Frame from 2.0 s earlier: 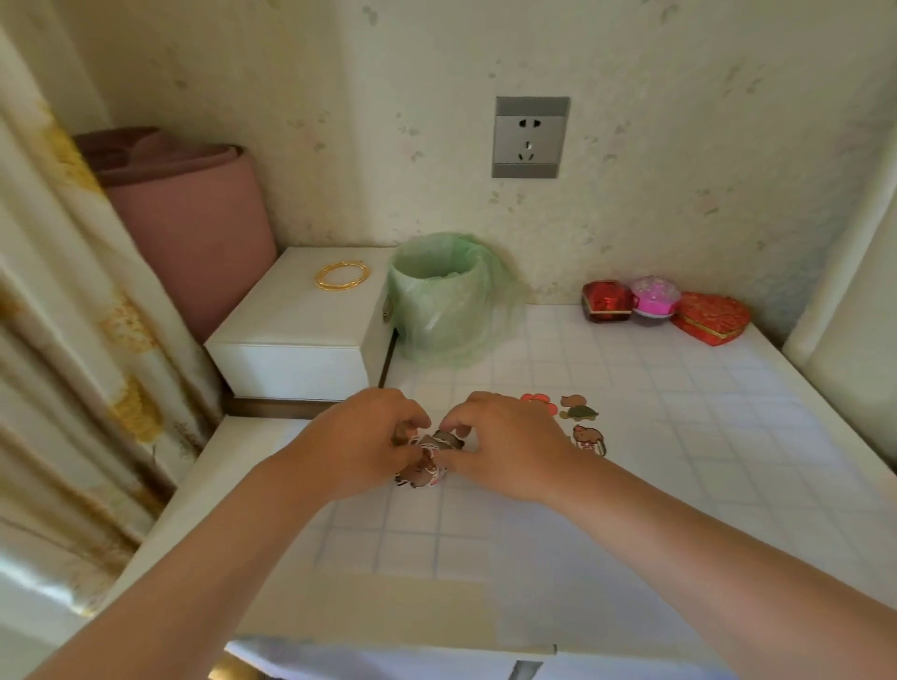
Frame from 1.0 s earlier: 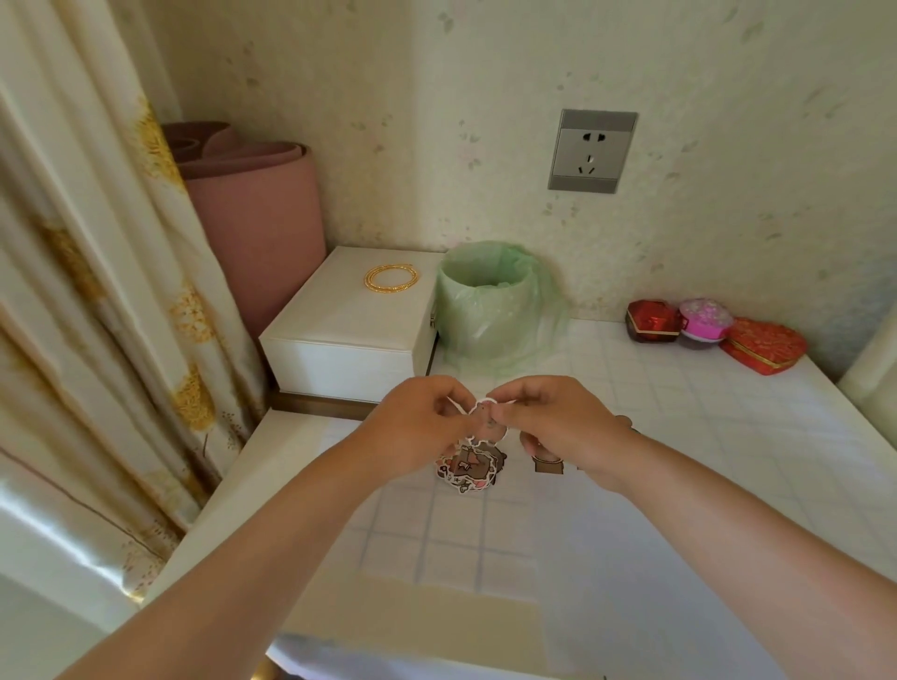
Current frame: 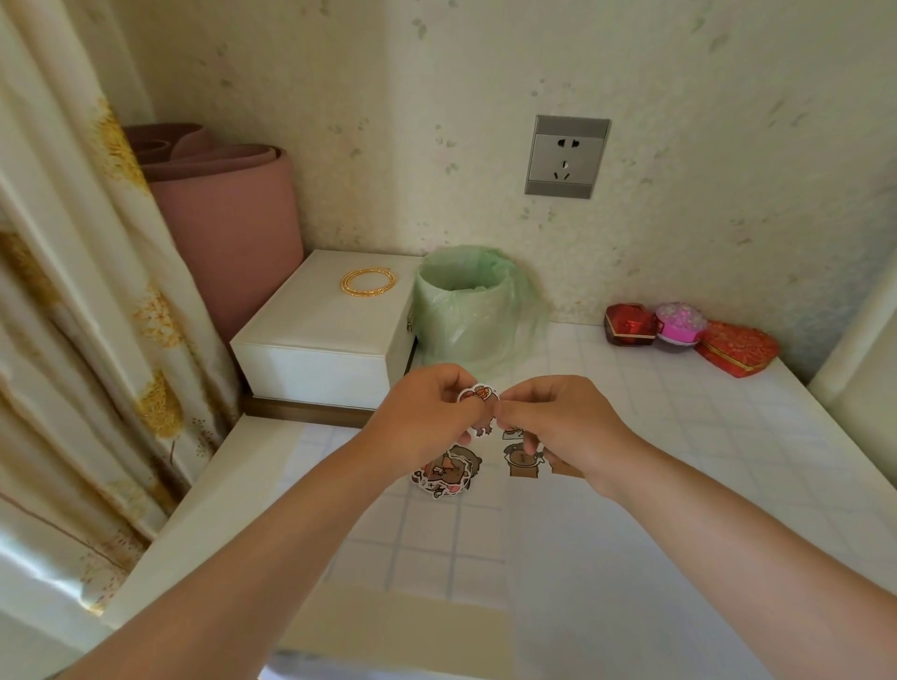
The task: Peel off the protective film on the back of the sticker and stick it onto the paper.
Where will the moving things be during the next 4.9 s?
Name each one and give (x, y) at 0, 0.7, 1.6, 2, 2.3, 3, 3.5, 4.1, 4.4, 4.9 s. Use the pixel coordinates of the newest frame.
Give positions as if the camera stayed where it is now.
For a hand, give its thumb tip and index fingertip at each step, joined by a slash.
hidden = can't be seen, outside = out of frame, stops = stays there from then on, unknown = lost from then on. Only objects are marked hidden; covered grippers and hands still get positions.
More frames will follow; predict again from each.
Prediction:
left hand: (486, 399)/(487, 402) (486, 389)/(485, 401) (492, 377)/(492, 394) (491, 382)/(490, 398) (489, 385)/(489, 400) (492, 384)/(490, 399) (490, 382)/(491, 397) stops
right hand: (492, 408)/(495, 410) (499, 382)/(493, 400) (505, 379)/(495, 397) (502, 382)/(493, 400) (501, 385)/(499, 409) (503, 383)/(498, 406) (502, 382)/(499, 403) (510, 381)/(506, 405) stops

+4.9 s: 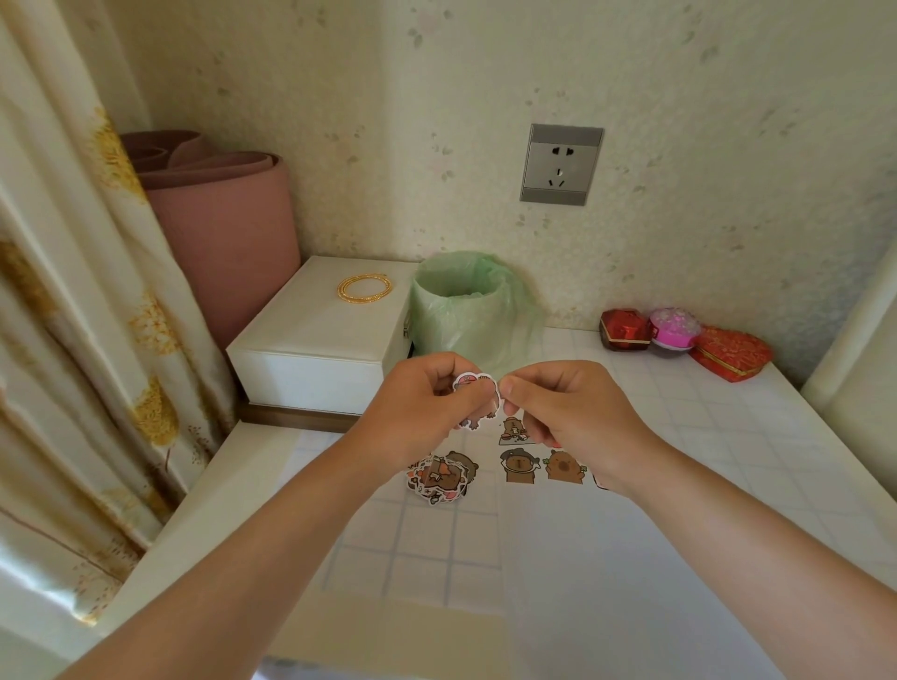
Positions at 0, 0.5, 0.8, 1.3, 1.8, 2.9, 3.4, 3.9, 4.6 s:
round brown capybara sticker: (475, 397) (482, 398) (495, 397) (494, 389) (487, 388) (435, 333) (510, 377) (565, 407) (615, 413)
left hand: (490, 383)/(489, 399) (495, 384)/(491, 391) (497, 383)/(500, 384) (492, 378)/(494, 393) (482, 382)/(481, 397) (419, 334)/(425, 347) (496, 376)/(491, 389) (559, 411)/(540, 414) (591, 402)/(598, 414)
right hand: (505, 382)/(502, 405) (510, 387)/(504, 410) (508, 381)/(498, 401) (500, 373)/(507, 398) (501, 377)/(504, 392) (471, 269)/(464, 277) (532, 356)/(540, 385) (573, 407)/(574, 419) (631, 399)/(631, 414)

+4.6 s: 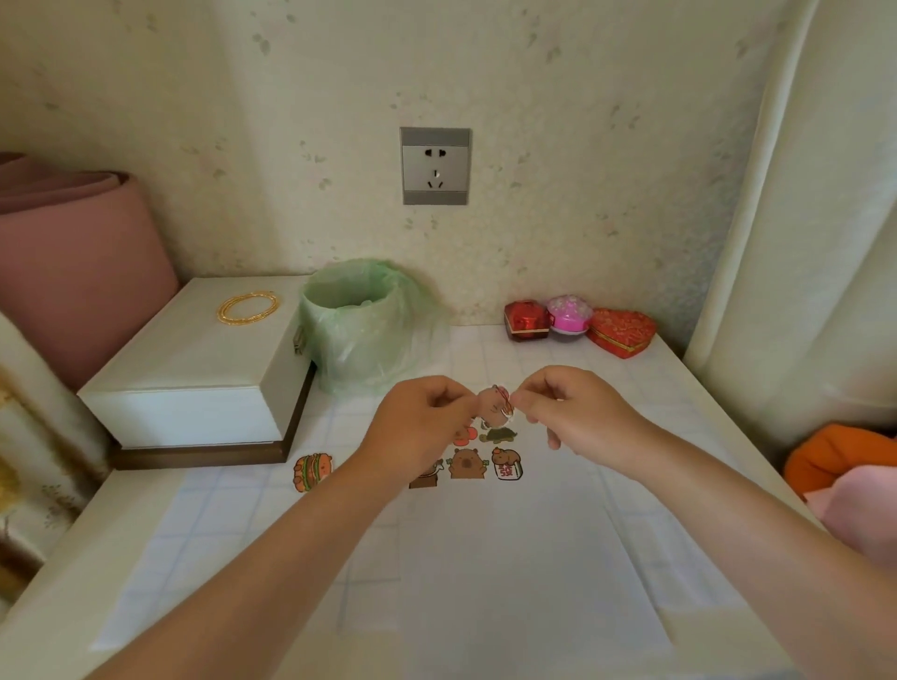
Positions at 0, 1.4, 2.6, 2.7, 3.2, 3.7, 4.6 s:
round brown capybara sticker: (493, 407) (526, 444) (521, 456) stops
left hand: (476, 399)/(483, 409) (490, 489)/(496, 422) (490, 489)/(495, 426) (490, 489)/(495, 426) (489, 487)/(497, 425) (502, 501)/(515, 464) (522, 508)/(497, 501)
right hand: (512, 390)/(516, 404) (537, 432)/(534, 437) (515, 445)/(519, 449) (515, 444)/(518, 448) (511, 446)/(521, 449) (540, 435)/(543, 433) (558, 460)/(538, 461)

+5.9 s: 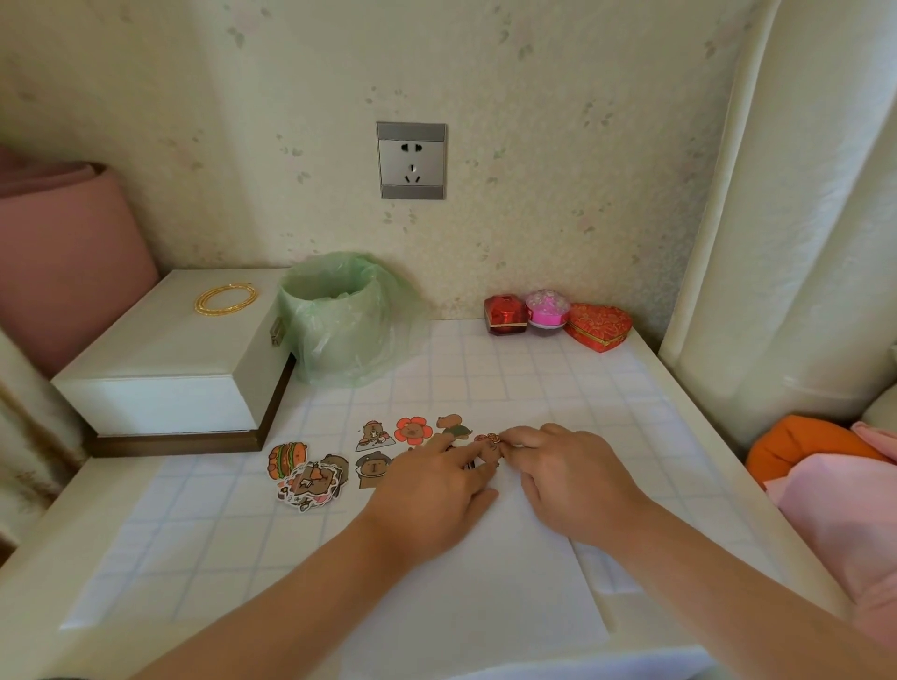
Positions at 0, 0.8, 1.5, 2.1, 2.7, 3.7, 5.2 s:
small brown and orange capybara sticker: (313, 482) (313, 482) (307, 474) (302, 435) (346, 398) (349, 392) (352, 387)
left hand: (489, 487)/(485, 474) (472, 463)/(481, 457) (291, 449)/(314, 439) (303, 443)/(298, 439) (348, 393)/(336, 398) (348, 374)/(350, 383) (351, 370)/(356, 374)
right hand: (535, 477)/(507, 466) (503, 443)/(495, 450) (305, 474)/(319, 455) (310, 451)/(314, 438) (347, 395)/(356, 392) (355, 378)/(354, 389) (370, 366)/(363, 392)

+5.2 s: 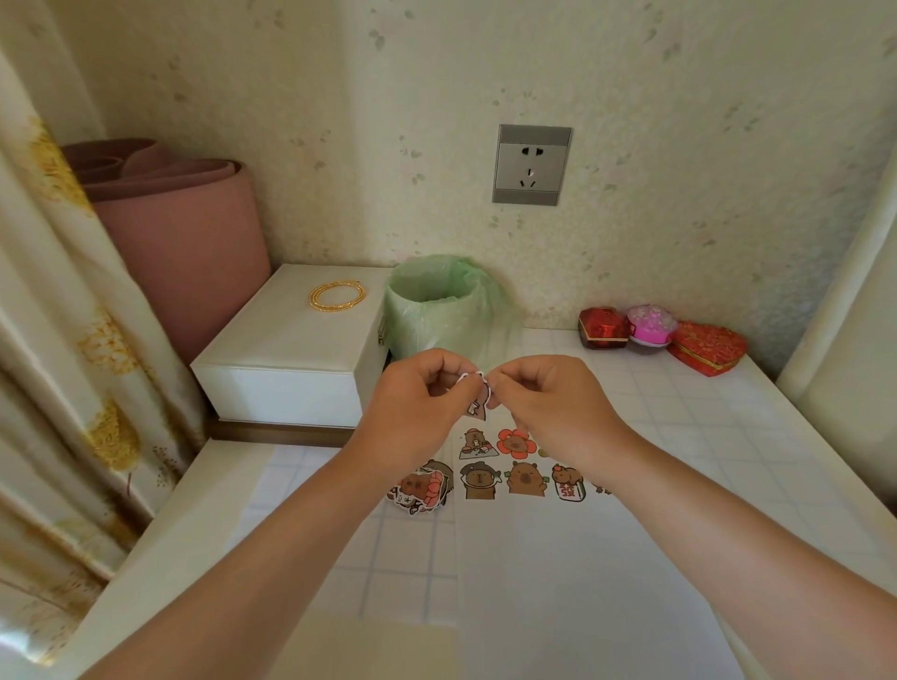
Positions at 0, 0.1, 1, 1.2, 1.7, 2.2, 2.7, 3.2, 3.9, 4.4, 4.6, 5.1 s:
small brown and orange capybara sticker: (474, 395) (474, 393) (482, 396) (482, 393) (473, 385) (402, 367) (393, 328) (451, 350) (563, 367) (592, 386) (596, 385) (607, 390)
white sticker backing film: hidden hidden hidden hidden hidden (465, 362) (423, 295) hidden hidden hidden hidden hidden
left hand: (476, 379)/(482, 383) (477, 376)/(480, 381) (481, 382)/(490, 393) (482, 379)/(490, 389) (474, 383)/(475, 396) (384, 366)/(389, 382) (368, 341)/(383, 355) (433, 358)/(443, 372) (531, 356)/(535, 379) (570, 396)/(575, 404) (581, 392)/(586, 403) (590, 395)/(590, 406)
right hand: (494, 376)/(487, 402) (497, 374)/(490, 402) (491, 376)/(481, 400) (496, 373)/(487, 395) (480, 372)/(479, 382) (482, 348)/(475, 363) (437, 271)/(431, 279) (469, 365)/(461, 344) (573, 353)/(571, 359) (609, 382)/(604, 383) (613, 382)/(610, 384) (613, 375)/(610, 377)

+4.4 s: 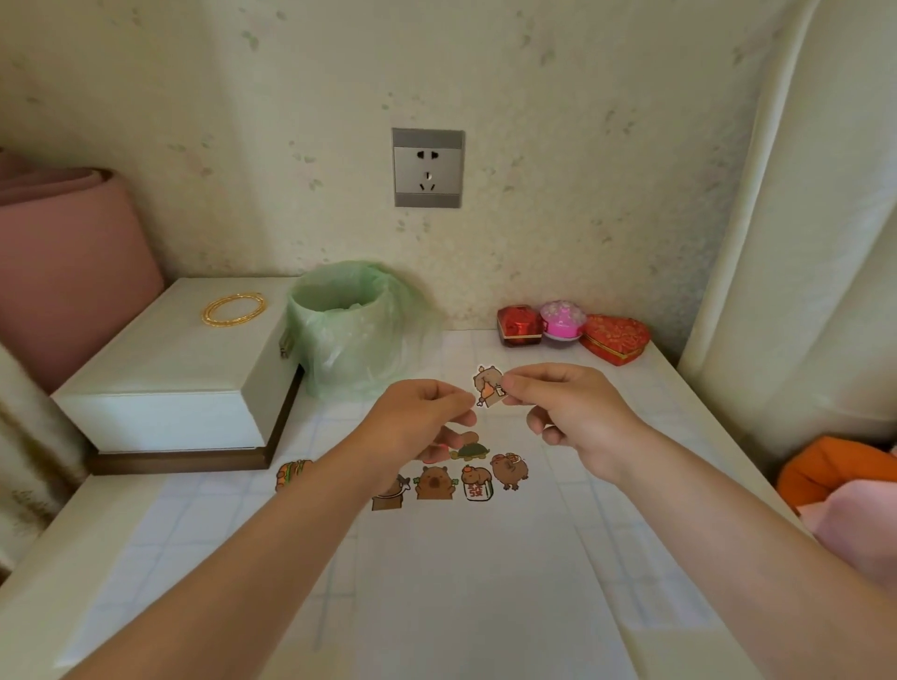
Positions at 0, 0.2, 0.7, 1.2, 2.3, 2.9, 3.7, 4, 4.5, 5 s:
small brown and orange capybara sticker: (489, 386) (492, 384) (504, 388) (526, 386) (509, 438) stops
left hand: (468, 397)/(474, 404) (478, 392)/(485, 403) (488, 394)/(489, 405) (480, 440)/(477, 416) (489, 491)/(491, 439) (488, 490)/(490, 440) (485, 478)/(503, 446) (499, 482)/(510, 439) (509, 492)/(514, 462) (504, 482)/(505, 461)
right hand: (504, 380)/(501, 381) (506, 380)/(505, 382) (509, 373)/(507, 375) (541, 379)/(540, 378) (507, 428)/(514, 429) (505, 431)/(515, 430) (503, 430)/(540, 408) (518, 435)/(498, 421) (544, 441)/(512, 428) (546, 450)/(513, 442)

